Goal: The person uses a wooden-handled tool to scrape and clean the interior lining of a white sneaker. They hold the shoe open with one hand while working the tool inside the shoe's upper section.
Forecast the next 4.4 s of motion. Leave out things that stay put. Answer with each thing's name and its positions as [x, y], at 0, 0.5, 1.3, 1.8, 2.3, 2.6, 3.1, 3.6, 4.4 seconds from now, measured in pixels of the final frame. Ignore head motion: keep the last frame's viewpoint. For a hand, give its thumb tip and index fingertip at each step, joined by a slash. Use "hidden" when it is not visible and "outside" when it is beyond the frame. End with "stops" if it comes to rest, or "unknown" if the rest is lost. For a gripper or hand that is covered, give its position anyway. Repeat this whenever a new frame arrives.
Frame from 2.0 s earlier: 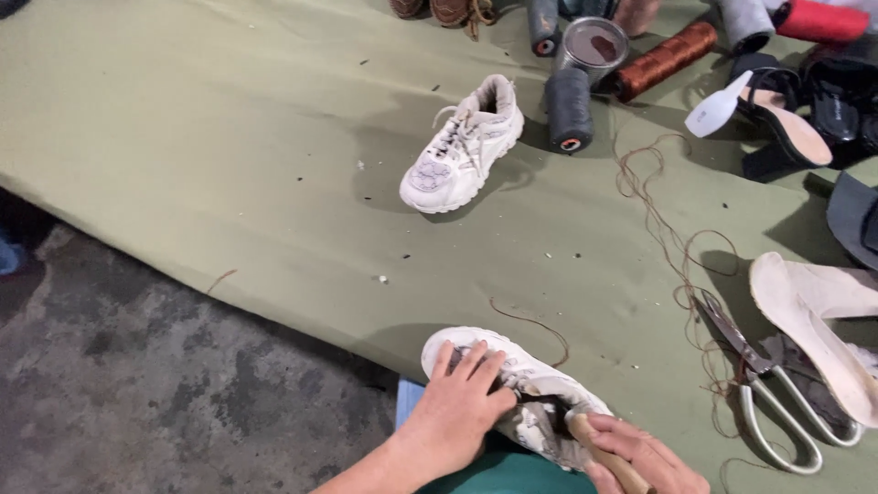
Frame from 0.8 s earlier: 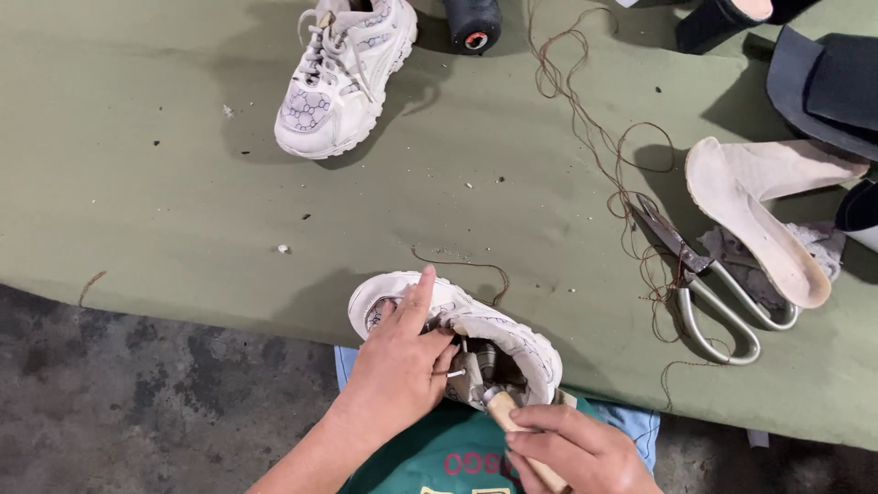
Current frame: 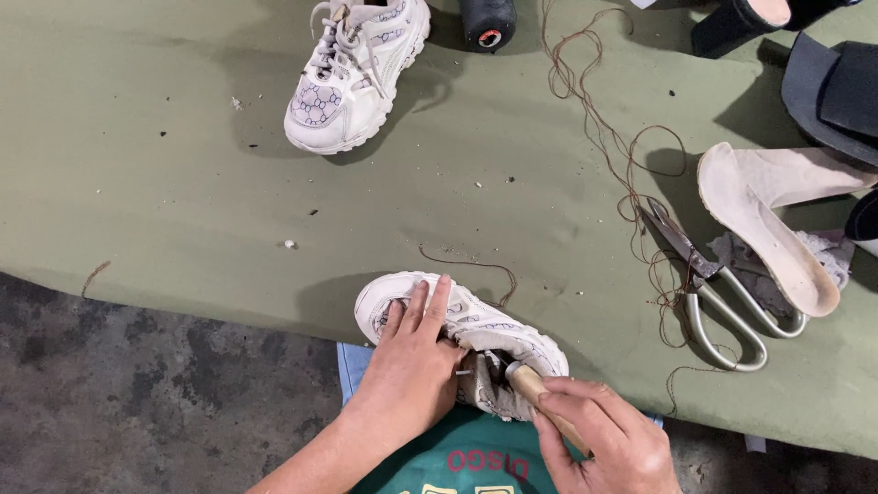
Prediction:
wooden-handled awl: [532, 390] [531, 374] [549, 399] [533, 399] [552, 405] [557, 398] [552, 405] [542, 406] [545, 401]
left hand: [445, 372]/[455, 365] [443, 369]/[439, 374] [445, 363]/[445, 371] [446, 363]/[447, 368] [450, 364]/[455, 366] [446, 364]/[443, 371] stops
right hand: [546, 406]/[544, 403] [546, 385]/[545, 379] [557, 416]/[576, 402] [563, 424]/[547, 421] [570, 418]/[580, 406] [576, 420]/[596, 403] [576, 423]/[577, 407] [568, 434]/[560, 419] [574, 423]/[568, 409]

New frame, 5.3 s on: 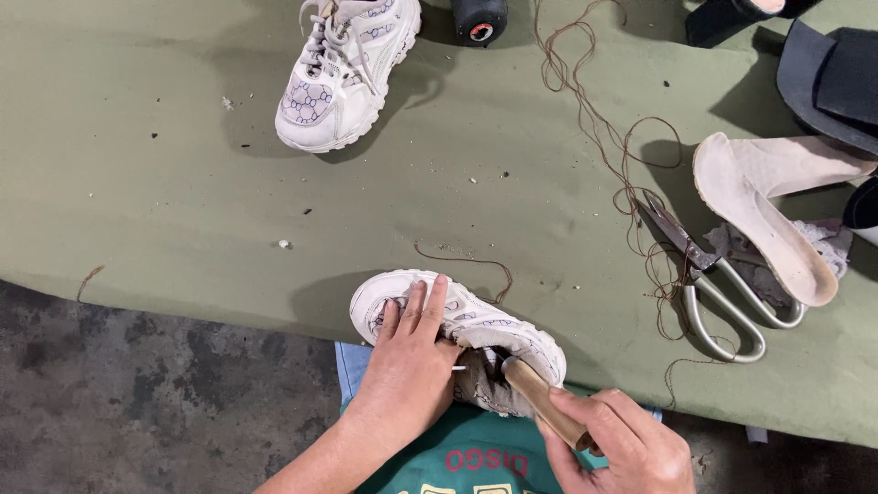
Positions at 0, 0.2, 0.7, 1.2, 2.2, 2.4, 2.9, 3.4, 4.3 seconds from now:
left hand: [438, 362]/[443, 363] [444, 360]/[448, 360] [438, 362]/[437, 367] [439, 362]/[439, 366] [445, 362]/[451, 364] [445, 362]/[448, 363] [455, 347]/[431, 358] [466, 373]/[465, 349] [448, 350]/[431, 365]
right hand: [555, 410]/[554, 398] [560, 414]/[557, 398] [553, 403]/[552, 389] [549, 404]/[553, 387] [542, 403]/[552, 384] [541, 404]/[547, 378] [559, 423]/[574, 397] [564, 407]/[577, 393] [536, 423]/[554, 427]

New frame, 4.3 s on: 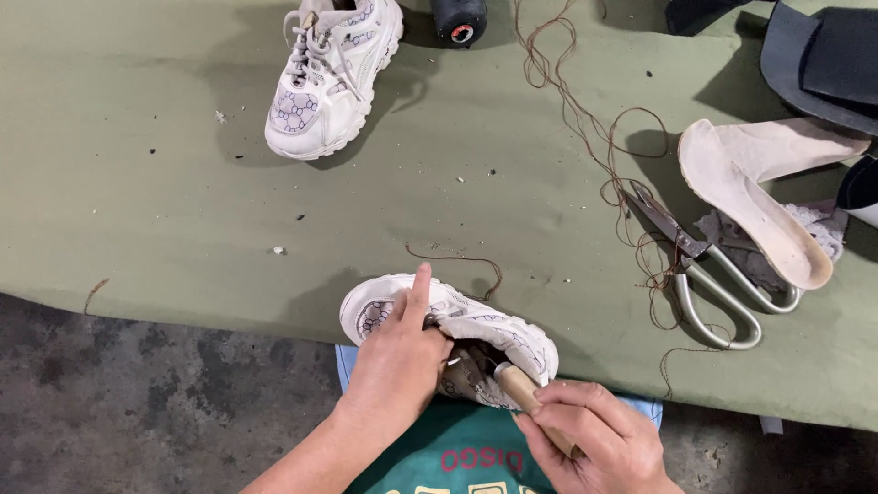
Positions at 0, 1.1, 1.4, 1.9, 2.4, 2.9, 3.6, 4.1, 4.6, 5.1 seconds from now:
wooden-handled awl: [521, 391] [529, 409] [530, 407] [540, 421] [654, 386] [591, 294] [593, 279] [615, 304] stops
short brown thread: [466, 259] [466, 259] [466, 259] [466, 259] [466, 259] [469, 261] [468, 256] [459, 259] [480, 274] [523, 319]
left hand: [441, 347]/[425, 363] [437, 350]/[431, 366] [433, 349]/[426, 363] [428, 352]/[426, 364] [434, 350]/[425, 364] [425, 359]/[424, 374] [482, 375]/[486, 384] [445, 341]/[451, 362] [448, 338]/[449, 351] [491, 344]/[472, 355]
right hand: [525, 415]/[542, 419] [528, 420]/[543, 421] [530, 419]/[545, 421] [537, 435]/[547, 441] [646, 388]/[676, 416] [598, 313]/[606, 312] [528, 288]/[537, 273] [484, 266]/[496, 273] [480, 270]/[494, 280] [532, 284]/[532, 303]

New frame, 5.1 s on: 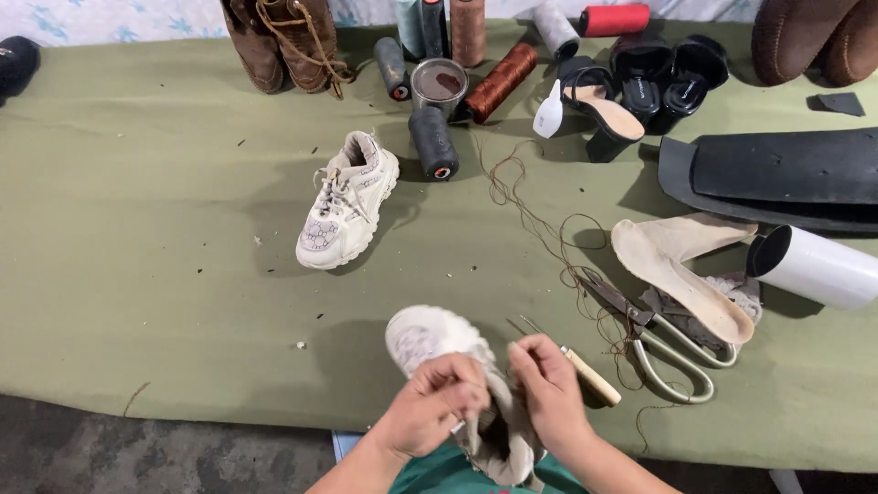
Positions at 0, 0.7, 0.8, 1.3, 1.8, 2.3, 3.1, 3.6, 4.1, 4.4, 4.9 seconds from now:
white patterned sneaker: [460, 384] [492, 396] [487, 396] [471, 354] [470, 362] [456, 373] [454, 357] stops
short brown thread: [505, 373] [537, 374] [535, 375] [506, 345] [558, 306] stops
left hand: [481, 392]/[468, 403] [434, 423]/[431, 435] [442, 397]/[431, 418] [502, 373]/[504, 368] [463, 357]/[466, 337] [441, 363]/[438, 321] [437, 343]/[431, 329] [444, 338]/[434, 330] [445, 335]/[441, 331] [445, 333]/[439, 332] [609, 457]/[605, 413]
right hand: [513, 349]/[515, 365] [603, 362]/[588, 362] [585, 352]/[571, 356] [507, 324]/[503, 323] [537, 335]/[559, 286] [572, 323]/[546, 305] [543, 406]/[542, 380] [739, 385]/[757, 373] [771, 460]/[767, 469] [799, 464]/[812, 484] [733, 367]/[822, 349]

